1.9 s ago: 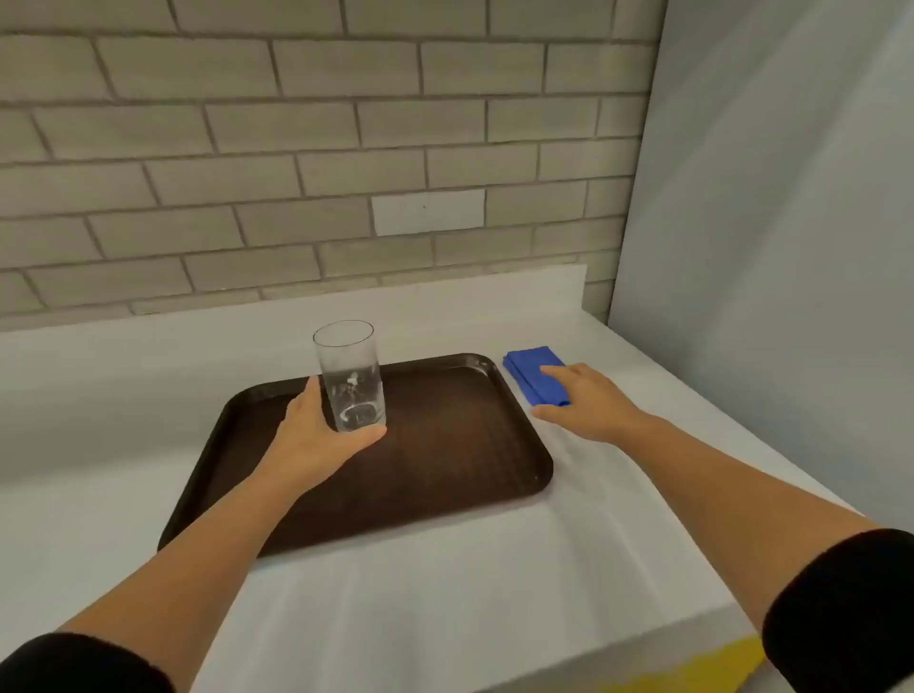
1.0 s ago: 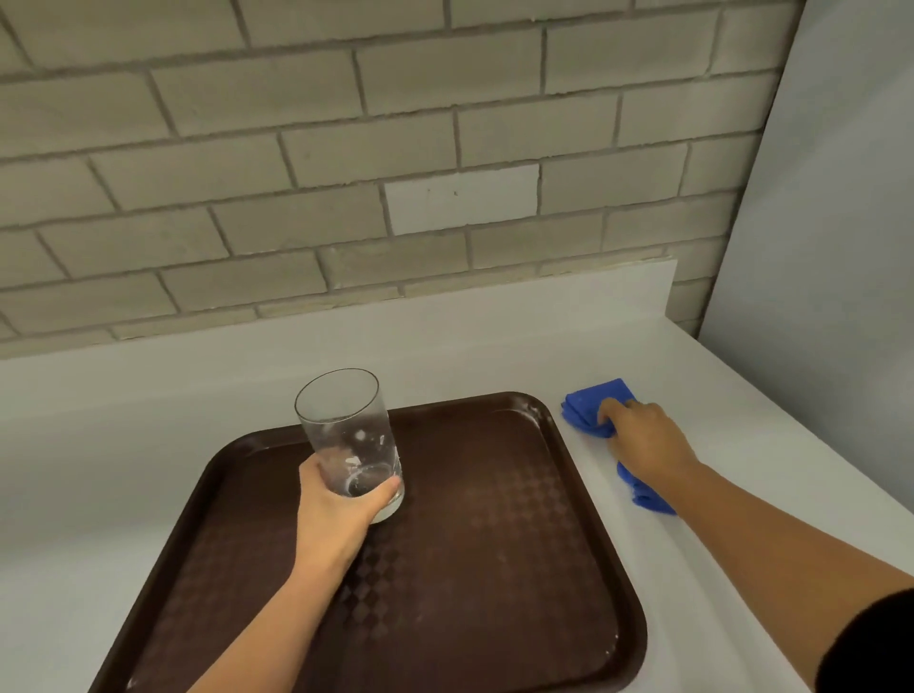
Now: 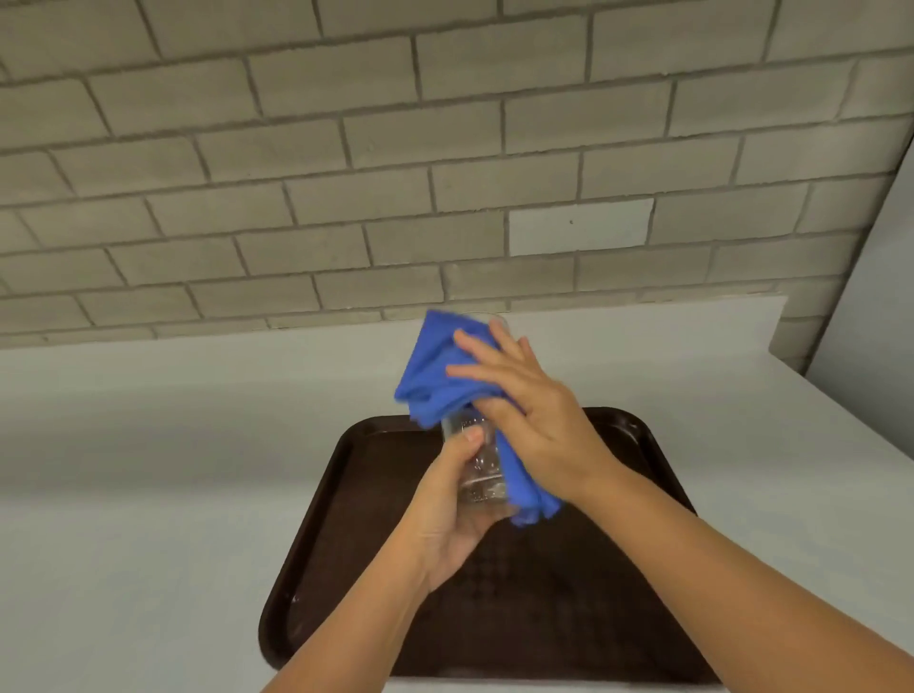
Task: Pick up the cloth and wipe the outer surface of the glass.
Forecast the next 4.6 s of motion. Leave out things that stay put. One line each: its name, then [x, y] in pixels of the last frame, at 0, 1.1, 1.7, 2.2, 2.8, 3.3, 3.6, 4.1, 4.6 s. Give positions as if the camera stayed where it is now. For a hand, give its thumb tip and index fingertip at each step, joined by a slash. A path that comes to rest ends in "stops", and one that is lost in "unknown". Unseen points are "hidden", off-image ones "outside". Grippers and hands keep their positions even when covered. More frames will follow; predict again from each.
clear drinking glass: [476, 414] [484, 357] [474, 337] [436, 310] [465, 309] [438, 328] [427, 322] [470, 326] [414, 334]
blue cloth: [474, 397] [514, 411] [503, 391] [476, 297] [497, 362] [452, 348] [471, 310] [499, 375] [438, 377]
left hand: [496, 428]/[522, 427] [490, 375]/[508, 381] [508, 357]/[437, 316] [448, 335]/[455, 318] [469, 313]/[422, 290] [457, 345]/[449, 318] [442, 348]/[456, 329] [477, 330]/[427, 280] [436, 326]/[431, 318]
right hand: [475, 390]/[446, 353] [526, 357]/[499, 351] [513, 348]/[486, 332] [462, 251]/[483, 203] [510, 294]/[481, 297] [460, 312]/[470, 254] [471, 258]/[481, 219] [510, 315]/[471, 318] [448, 345]/[456, 290]

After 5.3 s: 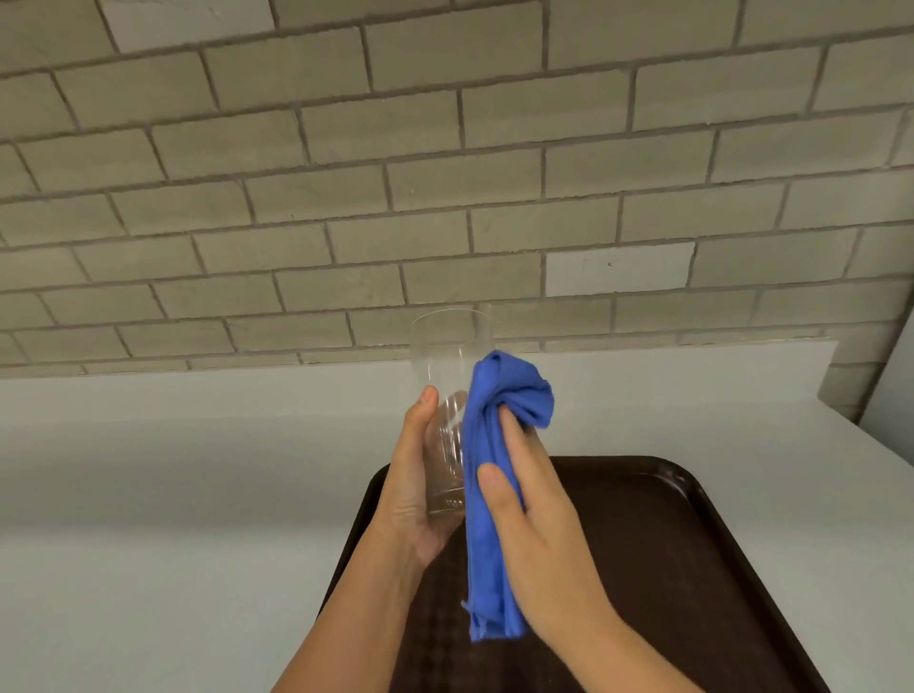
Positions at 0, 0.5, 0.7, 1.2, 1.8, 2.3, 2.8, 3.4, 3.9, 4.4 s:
clear drinking glass: [451, 410] [463, 415] [491, 432] [509, 408] [450, 430] [466, 420] [513, 399] [474, 390] [459, 400] [461, 370]
blue cloth: [490, 486] [504, 412] [526, 472] [530, 457] [467, 404] [508, 458] [544, 445] [506, 356] [499, 478] [509, 416]
left hand: [447, 392]/[503, 409] [453, 401]/[504, 400] [492, 416]/[519, 423] [506, 382]/[475, 353] [462, 417]/[502, 395] [467, 444]/[480, 398] [499, 393]/[483, 370] [510, 418]/[517, 402] [473, 428]/[498, 427] [485, 391]/[500, 390]
right hand: [478, 460]/[494, 394] [503, 357]/[489, 334] [530, 407]/[493, 409] [543, 394]/[518, 387] [445, 395]/[459, 317] [507, 416]/[478, 405] [547, 401]/[533, 382] [491, 317]/[506, 263] [495, 445]/[504, 379] [500, 360]/[470, 362]

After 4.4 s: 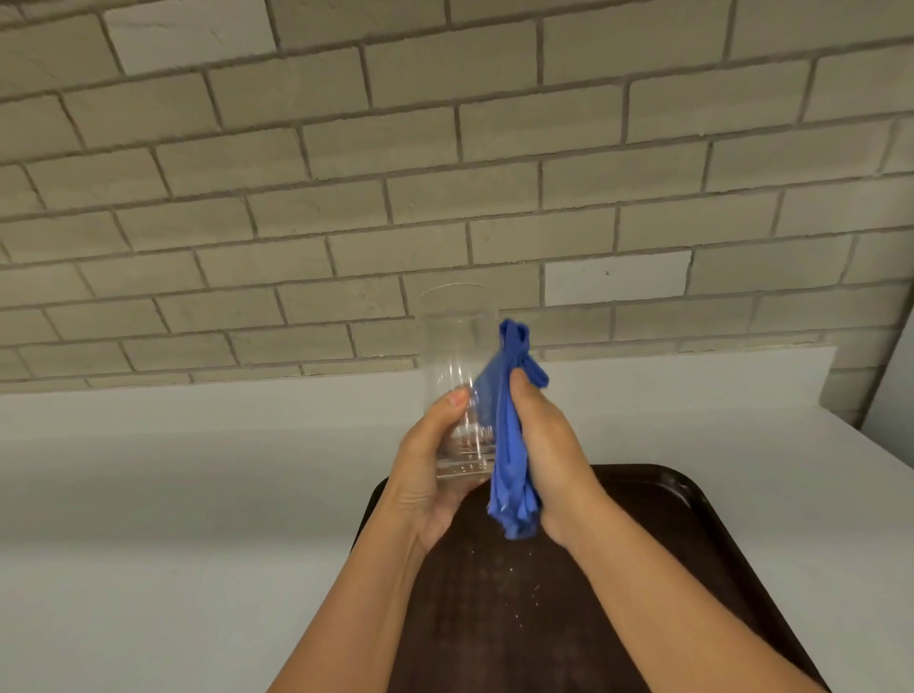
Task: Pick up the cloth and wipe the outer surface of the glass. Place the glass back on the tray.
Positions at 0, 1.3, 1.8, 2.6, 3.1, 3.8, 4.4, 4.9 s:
clear drinking glass: [461, 383] [515, 392] [491, 388] [497, 432] [488, 449] [500, 478] [530, 504] [536, 496]
blue cloth: [510, 427] [543, 468] [539, 411] [531, 482] [568, 522] [706, 511] [736, 549] [738, 546]
left hand: [485, 403]/[500, 402] [513, 399]/[478, 374] [524, 423]/[495, 383] [520, 460]/[510, 433] [493, 449]/[522, 469] [518, 498]/[511, 482] [569, 541]/[513, 485] [607, 548]/[523, 463]
right hand: [499, 372]/[470, 374] [550, 412]/[525, 403] [531, 378]/[544, 320] [533, 415]/[502, 418] [557, 448]/[540, 487] [726, 443]/[700, 458] [754, 474]/[725, 494] [750, 466]/[707, 484]

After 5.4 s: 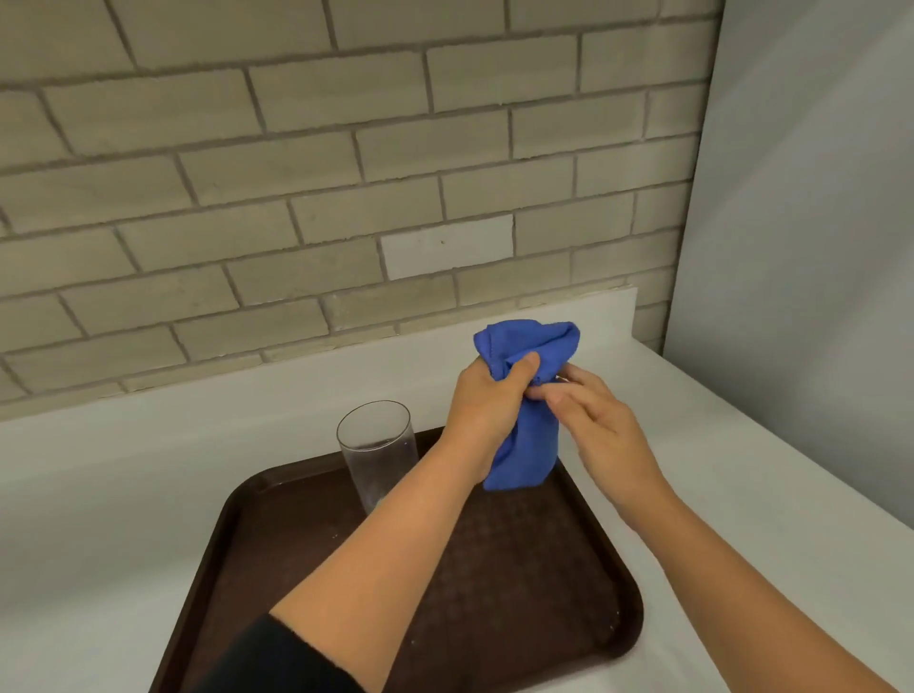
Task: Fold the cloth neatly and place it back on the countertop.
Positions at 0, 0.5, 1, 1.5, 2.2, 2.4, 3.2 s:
blue cloth: [527, 400] [669, 421] [697, 479] [652, 477] [643, 481] [643, 480] [628, 457]
left hand: [538, 352]/[542, 357] [702, 408]/[666, 362] [640, 423]/[636, 397] [594, 420]/[588, 426] [577, 421]/[563, 420] [580, 416]/[564, 410] [562, 429]/[575, 444]
right hand: [541, 387]/[523, 381] [683, 368]/[670, 351] [665, 416]/[662, 392] [615, 423]/[608, 413] [605, 413]/[607, 412] [611, 408]/[614, 402] [617, 516]/[612, 468]

